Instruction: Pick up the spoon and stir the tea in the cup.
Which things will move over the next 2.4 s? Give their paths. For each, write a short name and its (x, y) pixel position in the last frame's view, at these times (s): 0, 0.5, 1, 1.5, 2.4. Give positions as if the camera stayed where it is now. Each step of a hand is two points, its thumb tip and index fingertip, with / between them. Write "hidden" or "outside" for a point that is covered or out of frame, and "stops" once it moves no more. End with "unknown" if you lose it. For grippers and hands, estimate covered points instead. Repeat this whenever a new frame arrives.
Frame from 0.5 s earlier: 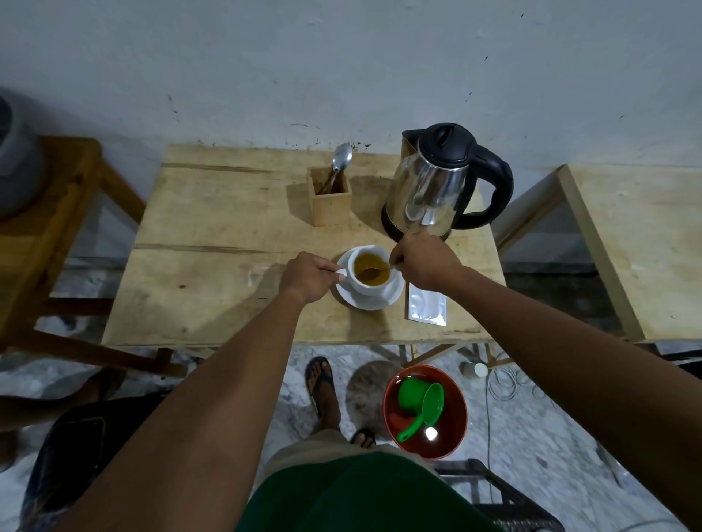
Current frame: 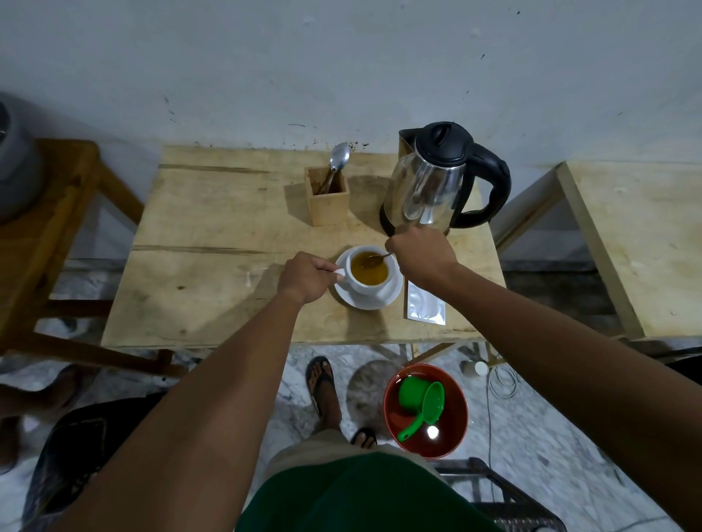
metal spoon: (384, 257) (386, 269) (376, 257) (391, 258) (427, 292)
right hand: (410, 248)/(394, 245) (405, 256)/(392, 254) (403, 255)/(387, 253) (414, 260)/(404, 258) (438, 316)/(430, 311)

